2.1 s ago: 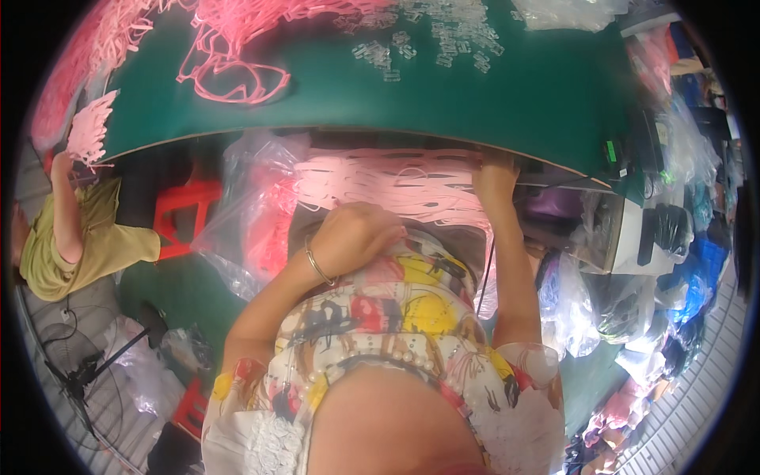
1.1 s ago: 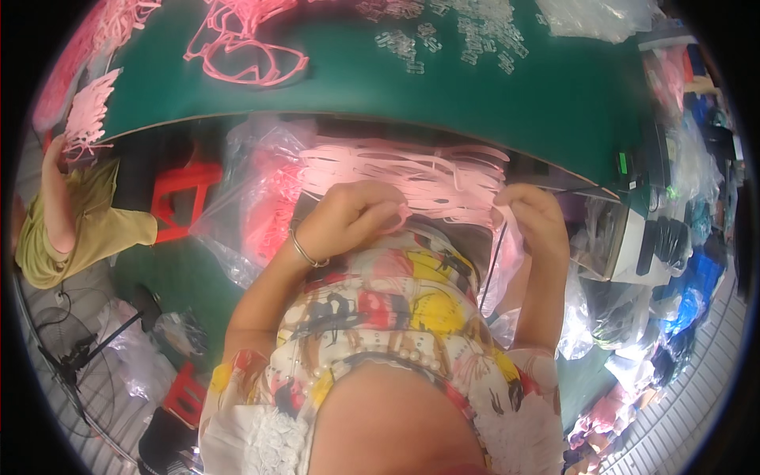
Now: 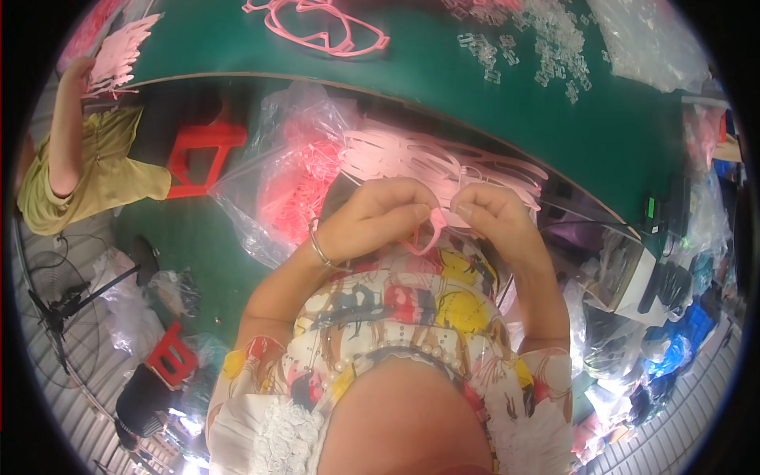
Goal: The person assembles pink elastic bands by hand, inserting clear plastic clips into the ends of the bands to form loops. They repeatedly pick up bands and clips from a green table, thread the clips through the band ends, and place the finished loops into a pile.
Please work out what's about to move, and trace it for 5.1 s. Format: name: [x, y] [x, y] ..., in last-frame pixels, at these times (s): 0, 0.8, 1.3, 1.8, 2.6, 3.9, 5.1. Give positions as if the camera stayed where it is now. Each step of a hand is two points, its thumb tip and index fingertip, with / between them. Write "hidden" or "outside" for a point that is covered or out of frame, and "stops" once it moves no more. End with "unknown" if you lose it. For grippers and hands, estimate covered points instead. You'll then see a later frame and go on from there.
pink goggle frame: [425, 235] [405, 207] [364, 229] [350, 237] [374, 216] [381, 240] hidden
light pink elastic strap: [454, 217] [441, 178] [404, 195] [406, 201] [422, 214] [417, 224] [410, 209]
clear plastic clip: hidden hidden hidden hidden [480, 97] [410, 215] [404, 201]
left hand: [424, 211]/[433, 213] [403, 179]/[412, 183] [377, 213]/[379, 214] [373, 221]/[371, 223] [401, 229]/[400, 230] [394, 220]/[396, 226] [398, 214]/[393, 211]
right hand: [457, 206]/[453, 215] [458, 174]/[450, 172] [428, 189]/[423, 188] [441, 185]/[432, 177] [481, 117]/[495, 98] [425, 213]/[416, 210] [420, 201]/[413, 191]

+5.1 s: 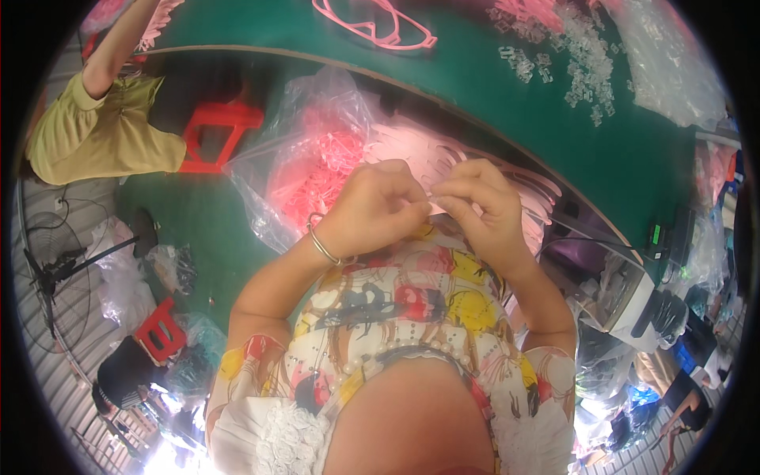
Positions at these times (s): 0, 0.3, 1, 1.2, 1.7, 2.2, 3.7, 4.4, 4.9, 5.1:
pink goggle frame: hidden hidden hidden hidden hidden hidden [433, 254] [478, 145] [613, 143] [562, 153]
light pink elastic strap: [435, 207] [431, 223] [433, 208] [434, 204] [443, 191] [450, 202] [437, 204] [478, 197] [489, 189] [455, 174]
left hand: [423, 210]/[418, 207] [414, 216]/[418, 223] [423, 210]/[433, 190] [428, 213]/[436, 190] [439, 198]/[437, 191] [433, 209]/[436, 198] [425, 193]/[435, 207] [402, 167]/[413, 167] [380, 129]/[391, 119] [349, 117]/[361, 106]
right hand: [446, 200]/[441, 189] [444, 219]/[438, 210] [448, 212]/[442, 210] [451, 204]/[445, 202] [454, 191]/[458, 189] [457, 205]/[460, 200] [447, 197]/[454, 190] [529, 184]/[518, 161] [646, 245]/[634, 229] [602, 241]/[586, 218]

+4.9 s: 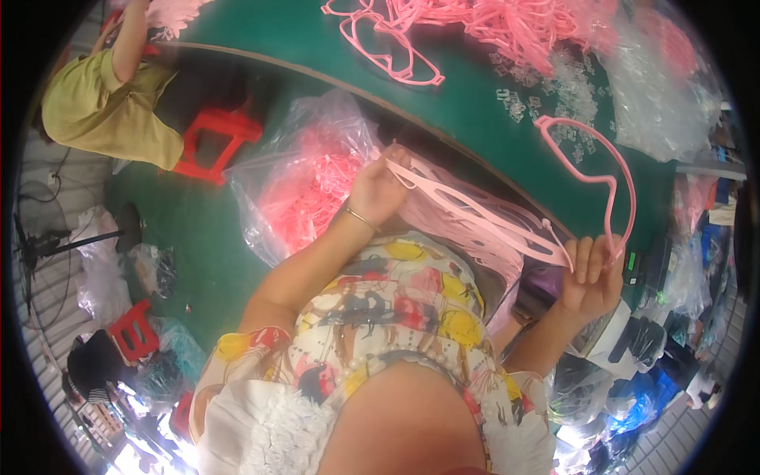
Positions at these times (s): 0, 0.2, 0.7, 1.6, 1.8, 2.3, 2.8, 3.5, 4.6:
pink goggle frame: [590, 176] [545, 185] [461, 191] [490, 219] [481, 221] [469, 218] [503, 235] stops
light pink elastic strap: [477, 215] [448, 199] [425, 197] [466, 201] [465, 199] [468, 208] [461, 214] [470, 220] [455, 214]
left hand: [380, 154]/[390, 146] [355, 139]/[367, 130] [432, 164]/[449, 175] [467, 206]/[475, 203] [463, 205]/[471, 197] [459, 194]/[465, 186] [439, 199]/[439, 216] [456, 187]/[444, 215] [499, 124]/[500, 117]
right hand: [619, 263]/[608, 250] [578, 261]/[564, 242] [460, 252]/[496, 190] [475, 252]/[497, 181] [465, 253]/[485, 184] [456, 224]/[475, 181] [487, 246]/[490, 211] [493, 239]/[490, 239] [485, 238]/[489, 241]

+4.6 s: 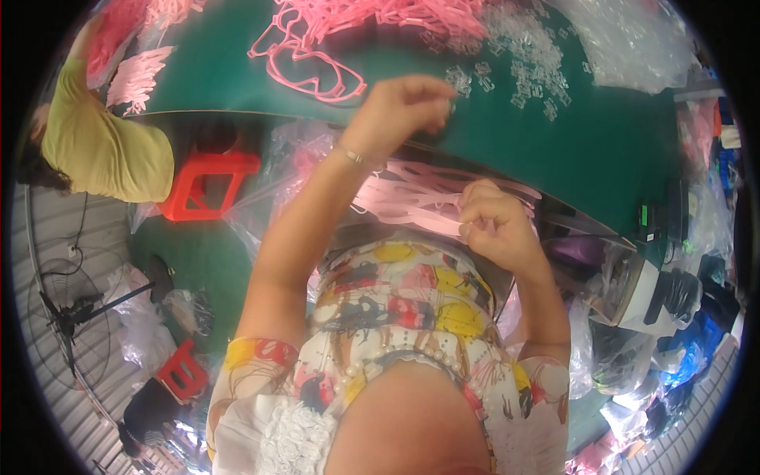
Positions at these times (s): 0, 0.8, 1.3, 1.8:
light pink elastic strap: [425, 211] [449, 238] [446, 254] [445, 238]
clear plastic clip: [451, 107] [465, 221] [460, 245] [445, 240]
left hand: [447, 107]/[449, 98] [442, 226]/[458, 216] [436, 244]/[452, 233] [438, 244]/[438, 240]
right hand: [462, 229]/[467, 230] [472, 231]/[472, 232] [465, 238]/[462, 242] [454, 240]/[452, 244]

